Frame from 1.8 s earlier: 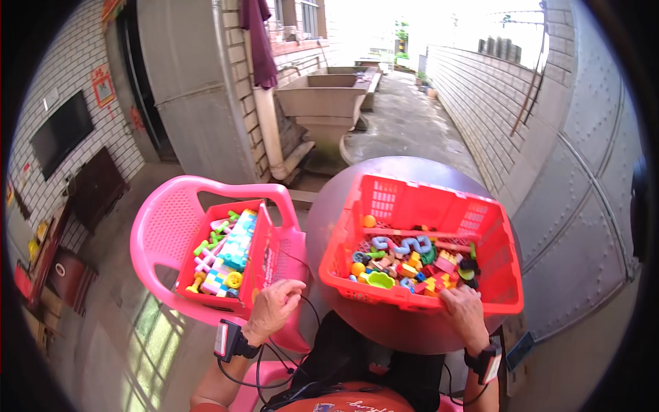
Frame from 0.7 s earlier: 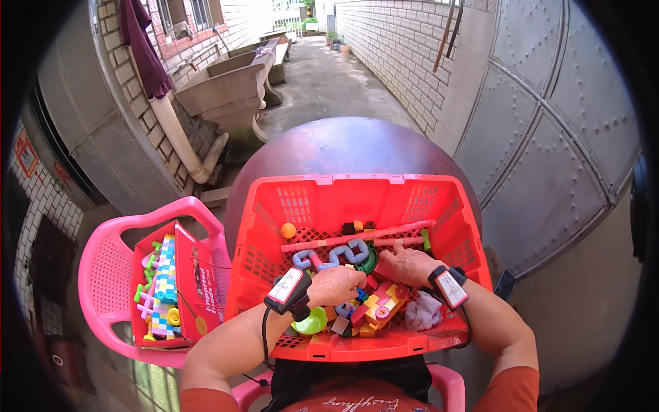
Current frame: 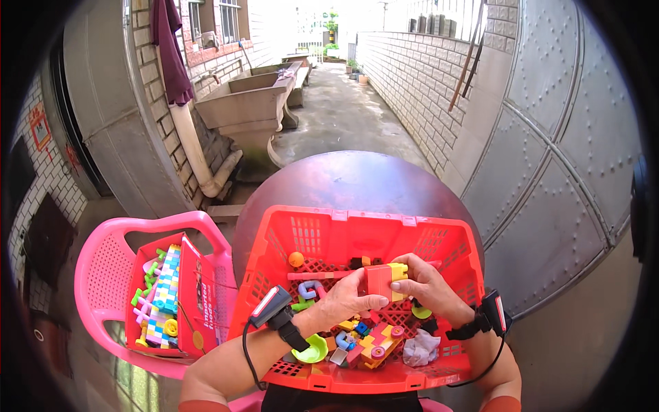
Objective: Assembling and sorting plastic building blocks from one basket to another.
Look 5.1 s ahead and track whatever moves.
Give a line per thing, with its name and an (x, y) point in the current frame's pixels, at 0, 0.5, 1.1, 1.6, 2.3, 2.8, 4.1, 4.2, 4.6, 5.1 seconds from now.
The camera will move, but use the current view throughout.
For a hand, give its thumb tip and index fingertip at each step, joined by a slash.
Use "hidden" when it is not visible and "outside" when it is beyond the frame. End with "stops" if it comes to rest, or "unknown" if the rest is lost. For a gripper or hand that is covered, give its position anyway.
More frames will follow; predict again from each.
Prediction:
red block stack: (378, 281) (373, 286) (366, 274) (370, 289) (354, 291) (352, 286) (349, 278) (349, 278) (358, 283) (379, 269)
yellow block piece: (398, 280) (398, 287) (390, 278) (399, 291) (393, 291) (389, 311) stops
red and yellow block car: (378, 345) (378, 345) (378, 345) (378, 345) (378, 345) (375, 344) (393, 281) (392, 282) (405, 288) (405, 288)
left hand: (389, 297)/(383, 278) (377, 293)/(382, 277) (379, 291)/(377, 270) (380, 305)/(379, 283) (353, 308)/(347, 282) (355, 301)/(342, 273) (354, 293)/(357, 271) (353, 292)/(356, 270) (359, 292)/(359, 276) (370, 277)/(366, 260)
right hand: (390, 284)/(391, 269) (395, 294)/(387, 272) (388, 285)/(385, 269) (392, 296)/(383, 281) (403, 304)/(401, 284) (378, 349)/(365, 335) (396, 286)/(398, 264) (394, 287)/(395, 265) (378, 309)/(372, 293) (387, 289)/(387, 257)

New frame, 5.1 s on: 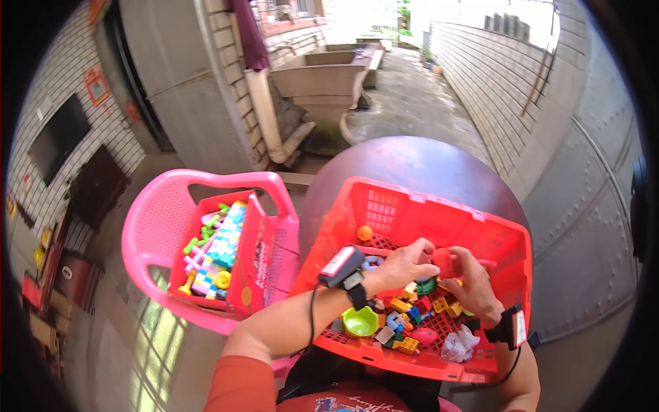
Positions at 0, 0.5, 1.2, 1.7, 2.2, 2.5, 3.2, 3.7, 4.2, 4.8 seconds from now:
red block stack: (443, 263) (429, 283) (429, 283) (429, 283) (429, 283) (429, 283) (429, 283) hidden hidden hidden
long pastel block slab: (228, 235) (231, 232) (236, 228) (204, 159) (479, 243) (452, 252) (416, 221) (462, 275) (469, 278) (449, 279)
short pastel block car: (207, 278) hidden hidden (212, 199) (448, 281) (411, 295) (410, 329) stops
white wiping cloth: (459, 344) (459, 344) (459, 344) (459, 344) (459, 344) (459, 344) (453, 349) (473, 224) (481, 252) (498, 235)
left hand: (435, 267)/(434, 250) (252, 209)/(244, 199) (238, 249)/(221, 237) (214, 207)/(206, 194) (431, 290)/(430, 248) (420, 283)/(419, 252) (411, 211)/(411, 198) (454, 285)/(461, 257) (465, 292)/(465, 264) (466, 280)/(461, 258)
right hand: (447, 283)/(455, 251) (459, 277)/(469, 238) (463, 270)/(469, 239) (461, 270)/(468, 240) (508, 255)/(503, 222) (481, 252)/(480, 236) (454, 338)/(459, 335) (508, 255)/(499, 251) (495, 272)/(504, 263) (498, 267)/(517, 257)

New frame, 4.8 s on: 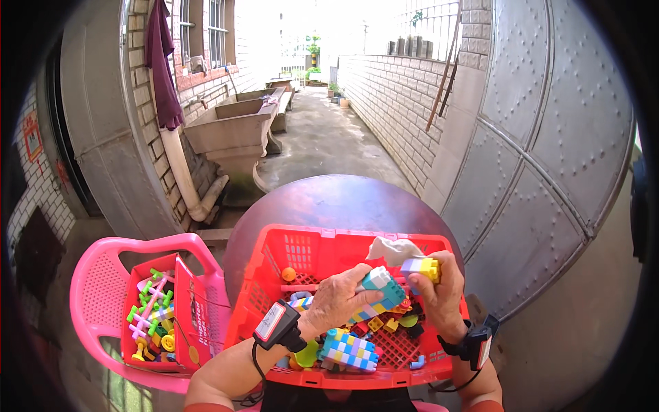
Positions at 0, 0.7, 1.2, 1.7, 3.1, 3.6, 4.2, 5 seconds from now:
long pastel block slab: (360, 299) (333, 306) (332, 310) (334, 299) stops
white wiping cloth: (394, 249) (384, 286) (381, 265) (384, 288) hidden (392, 280) (379, 290) (384, 286)
yellow and lilac block chunk: (421, 270) (382, 347) stops
teal block: hidden hidden (393, 278) (378, 296) (381, 284) (365, 271) (362, 273) (377, 286)
left hand: (380, 295)/(371, 278) (380, 317)/(371, 292) (384, 307)/(373, 275) (377, 312)/(378, 297) (370, 301)/(364, 278) (365, 282)/(365, 277) (365, 287)/(375, 270) (377, 307)/(373, 294)
right hand: (407, 276)/(425, 261) (379, 293)/(383, 295) (381, 290)/(394, 276) (380, 293)/(381, 290) (377, 293)/(381, 287) (407, 263)/(408, 262) (378, 296)/(373, 272) (376, 293)/(376, 284)

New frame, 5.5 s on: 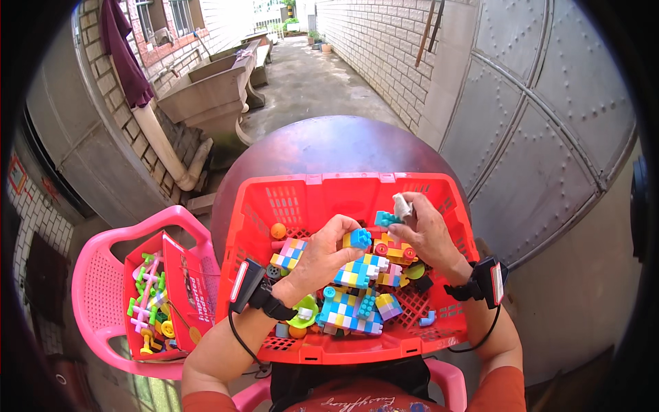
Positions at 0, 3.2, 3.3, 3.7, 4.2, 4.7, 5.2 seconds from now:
white wiping cloth: (402, 207) hidden hidden (420, 213) (419, 224) stops
teal block: (387, 219) hidden hidden (370, 222) stops
left hand: (363, 250)/(358, 231) (392, 117)/(385, 111) (394, 120)/(388, 114) (380, 150)/(377, 142) (431, 397)/(435, 370) outside/(455, 406) outside/(466, 404)
right hand: (391, 228)/(400, 202) (444, 201)/(431, 199) (444, 203)/(431, 200) (427, 195)/(411, 189) (417, 204)/(403, 199) stops

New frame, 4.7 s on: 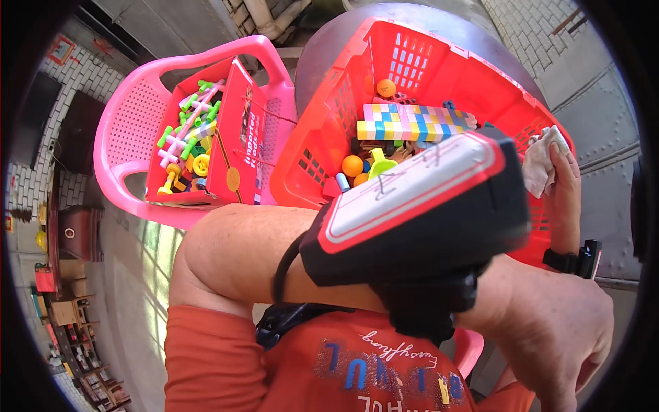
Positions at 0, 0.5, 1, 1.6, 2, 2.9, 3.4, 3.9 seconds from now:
long pastel block slab: (415, 124) (415, 124) (400, 124) (447, 120) (457, 160) (444, 180) (437, 183) (436, 182)
white wiping cloth: (542, 161) (544, 165) (531, 159) (540, 150) (543, 147) (531, 166) stops
left hand: outside/(525, 393) outside/(519, 393) (481, 184)/(490, 159) (463, 148)/(471, 96) (475, 197)/(498, 131) (514, 163)/(502, 161) stops
right hand: (555, 145)/(541, 130) (553, 145)/(538, 130) (544, 149)/(532, 136) (550, 144)/(539, 135) (534, 145)/(527, 143) (533, 152)/(519, 143) (531, 154)/(518, 146) (527, 158)/(516, 151)

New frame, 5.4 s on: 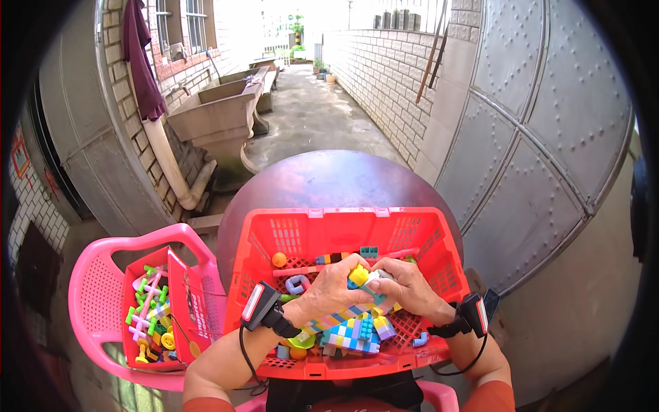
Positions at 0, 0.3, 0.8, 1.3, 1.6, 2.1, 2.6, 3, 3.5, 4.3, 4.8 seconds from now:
long pastel block slab: (345, 307) (339, 306) (355, 303) (332, 315) (336, 308) (332, 288) (340, 288) (335, 290) (332, 293) (350, 306) (360, 305)
white wiping cloth: (379, 280) (392, 276) (399, 303) (384, 306) (392, 291) (362, 284) (367, 302) hidden hidden (391, 296) (394, 283)
left hand: (373, 299)/(367, 272) (365, 290)/(363, 263) (384, 290)/(379, 257) (367, 303)/(373, 267) (367, 306)/(372, 267) (352, 295)/(344, 250) (349, 301)/(344, 259) (346, 295)/(334, 262) (341, 307)/(337, 278) (373, 310)/(366, 278) (376, 316)/(370, 278)
right hand: (373, 282)/(373, 279) (387, 261)/(387, 262) (390, 289)/(387, 272) (376, 292)/(375, 284) (383, 278)/(382, 270) (351, 306)/(357, 277) (355, 291)/(360, 272) (347, 304)/(352, 283) (347, 304)/(346, 284) (367, 304)/(372, 290) (374, 295)/(376, 275)

